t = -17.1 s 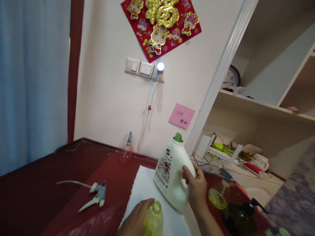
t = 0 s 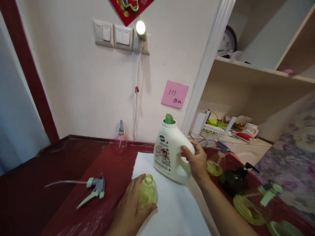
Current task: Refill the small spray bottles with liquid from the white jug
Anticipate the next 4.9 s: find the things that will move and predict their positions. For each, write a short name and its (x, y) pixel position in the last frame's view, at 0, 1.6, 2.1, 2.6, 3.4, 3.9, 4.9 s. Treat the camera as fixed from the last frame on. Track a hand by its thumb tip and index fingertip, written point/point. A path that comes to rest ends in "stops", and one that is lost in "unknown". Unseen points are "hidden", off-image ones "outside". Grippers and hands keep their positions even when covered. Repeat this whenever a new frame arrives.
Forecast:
small translucent yellow bottle: (148, 192) (146, 192) (146, 192) (146, 192) (146, 191) (147, 192) (147, 199)
gray and pale green spray head with tube: (97, 187) hidden (94, 183) (105, 175) (133, 154) (144, 167) (146, 171)
right hand: (182, 145)/(186, 141) (143, 203)/(148, 174) (143, 203)/(148, 174) (143, 204)/(148, 174) (143, 204)/(148, 174) (143, 204)/(148, 174) (148, 179)/(146, 177)

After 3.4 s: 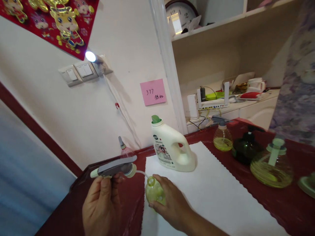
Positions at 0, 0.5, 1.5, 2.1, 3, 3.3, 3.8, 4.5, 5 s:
small translucent yellow bottle: (155, 192) (155, 193) (149, 201) (146, 208) (146, 206) (148, 205) (146, 206) (148, 209) (150, 208)
gray and pale green spray head with tube: (117, 168) (143, 173) (144, 176) (149, 177) stops
left hand: (111, 174)/(111, 171) (136, 181)/(138, 181) (136, 183)/(142, 182) (157, 199)/(147, 182) (152, 186)/(153, 183) (151, 186)/(154, 182) (152, 184)/(153, 180) (154, 187)/(153, 178) (154, 188)/(155, 181)
right hand: (153, 205)/(153, 176) (154, 205)/(153, 176) (147, 183)/(145, 182) (145, 185)/(150, 183) (144, 183)/(156, 178) (142, 179)/(150, 180) (148, 179)/(154, 179) (148, 180)/(154, 181) (147, 180)/(153, 182)

